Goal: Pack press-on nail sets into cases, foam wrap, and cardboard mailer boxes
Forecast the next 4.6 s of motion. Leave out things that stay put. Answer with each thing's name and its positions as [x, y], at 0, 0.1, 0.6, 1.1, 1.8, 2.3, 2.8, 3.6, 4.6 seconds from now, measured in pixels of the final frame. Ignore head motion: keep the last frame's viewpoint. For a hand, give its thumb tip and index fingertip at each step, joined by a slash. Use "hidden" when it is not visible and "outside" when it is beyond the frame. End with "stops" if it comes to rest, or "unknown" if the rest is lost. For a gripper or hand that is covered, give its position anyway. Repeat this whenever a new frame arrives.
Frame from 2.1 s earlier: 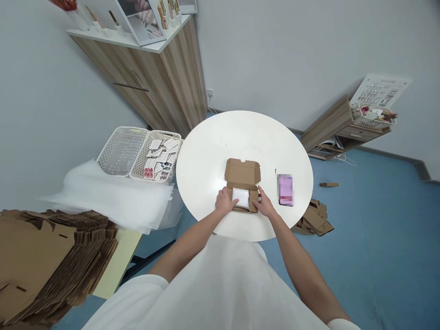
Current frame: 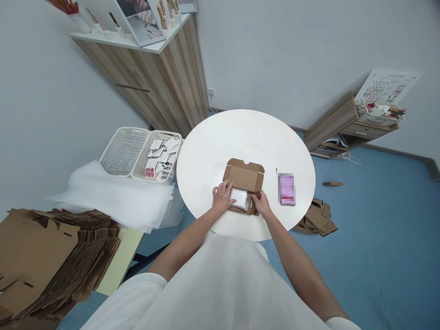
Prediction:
brown cardboard mailer box: [243, 187] [243, 187] [241, 190] [241, 190] [240, 187] [241, 185] [239, 182] [242, 195] [241, 201]
left hand: [235, 201]/[233, 186] [235, 201]/[238, 187] [232, 216]/[236, 187] [233, 215]/[238, 190] [236, 218]/[237, 190] [237, 207]/[222, 181] [223, 182]/[224, 182] [218, 190]/[224, 190] [227, 204]/[227, 201]
right hand: [254, 196]/[254, 192] [254, 196]/[254, 192] [254, 197]/[254, 193] [254, 202]/[254, 197] [254, 202]/[257, 185] [255, 201]/[253, 185] [255, 193]/[255, 177] [257, 196]/[254, 190] [255, 206]/[255, 202]

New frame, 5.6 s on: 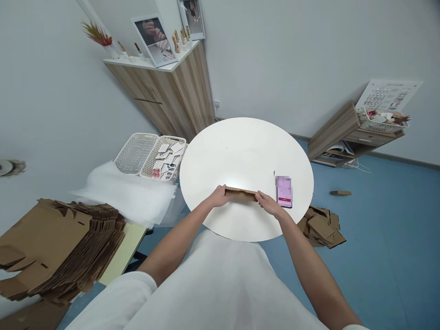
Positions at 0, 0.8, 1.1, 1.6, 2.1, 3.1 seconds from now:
left hand: [231, 193]/[228, 193] [229, 190]/[231, 184] [231, 193]/[231, 184] unknown
right hand: [257, 196]/[256, 193] [258, 185]/[260, 196] [258, 188]/[258, 195] [259, 193]/[256, 189] [259, 189]/[253, 190] [258, 199]/[255, 190]

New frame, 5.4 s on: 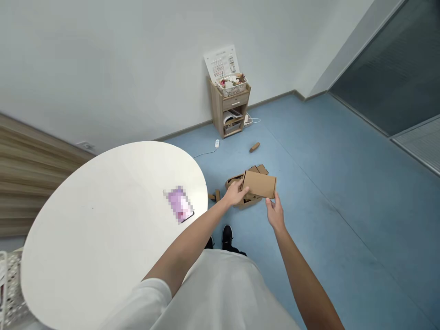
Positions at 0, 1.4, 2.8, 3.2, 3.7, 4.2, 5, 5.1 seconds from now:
white card of press-on nails: hidden hidden outside outside outside [83, 304] [85, 299] [85, 300]

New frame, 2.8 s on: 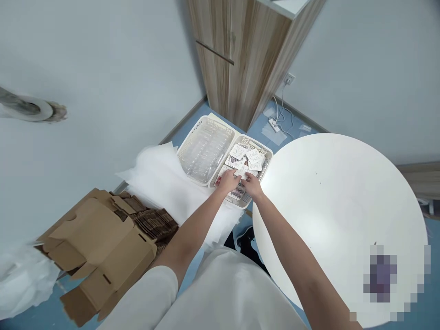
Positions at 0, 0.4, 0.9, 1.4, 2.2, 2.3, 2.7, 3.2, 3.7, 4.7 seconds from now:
white card of press-on nails: [240, 172] [239, 176] [271, 215] [325, 288] [348, 305] [350, 308] [345, 310] [355, 313] [337, 296] [270, 214]
left hand: [240, 177]/[237, 170] [235, 178]/[234, 175] [260, 214]/[258, 207] [316, 274]/[316, 268] [338, 304]/[332, 287] [341, 308]/[333, 292] [336, 297]/[330, 291] [347, 317]/[341, 283] [322, 299]/[331, 273] [264, 222]/[264, 204]
right hand: [242, 180]/[245, 173] [239, 185]/[241, 179] [275, 226]/[278, 210] [334, 286]/[326, 269] [351, 317]/[344, 308] [350, 319]/[342, 309] [342, 322]/[339, 306] [345, 320]/[354, 293] [334, 304]/[342, 279] [271, 223]/[276, 208]

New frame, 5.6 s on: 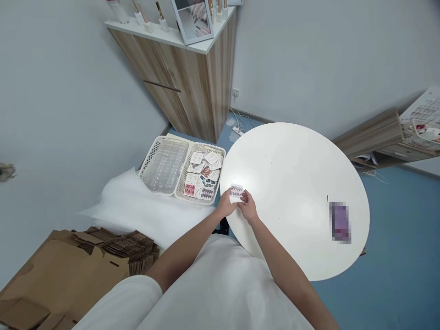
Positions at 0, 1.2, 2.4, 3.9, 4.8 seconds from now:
clear plastic hinged case: hidden hidden [177, 170] [171, 173] [231, 239]
left hand: [235, 204]/[231, 188] [208, 236]/[205, 226] [172, 178]/[170, 173] [168, 180]/[170, 177] [213, 233]/[219, 222]
right hand: [238, 203]/[245, 190] [244, 213]/[246, 201] [186, 166]/[179, 161] [169, 173]/[167, 163] [239, 248]/[239, 235]

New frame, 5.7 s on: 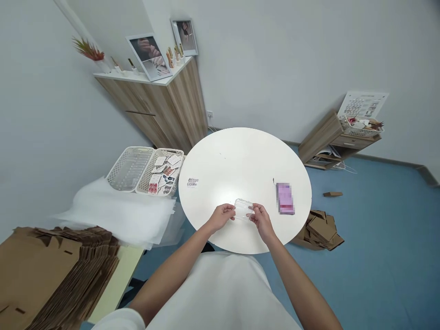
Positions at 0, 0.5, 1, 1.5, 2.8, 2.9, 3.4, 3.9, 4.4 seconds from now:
clear plastic hinged case: [243, 210] [239, 207] [235, 213] [236, 216] [238, 214] stops
left hand: [236, 213]/[236, 211] [234, 226]/[232, 193] [230, 225]/[234, 201] [232, 229]/[236, 204] [237, 229]/[237, 203] [237, 226]/[237, 200] [231, 222]/[232, 216] stops
right hand: [256, 209]/[253, 206] [247, 214]/[251, 216] [236, 230]/[239, 212] [238, 229]/[240, 217] [241, 226]/[244, 213] [242, 224]/[244, 211] [250, 204]/[244, 208] [246, 220]/[246, 213] [244, 224]/[244, 216]

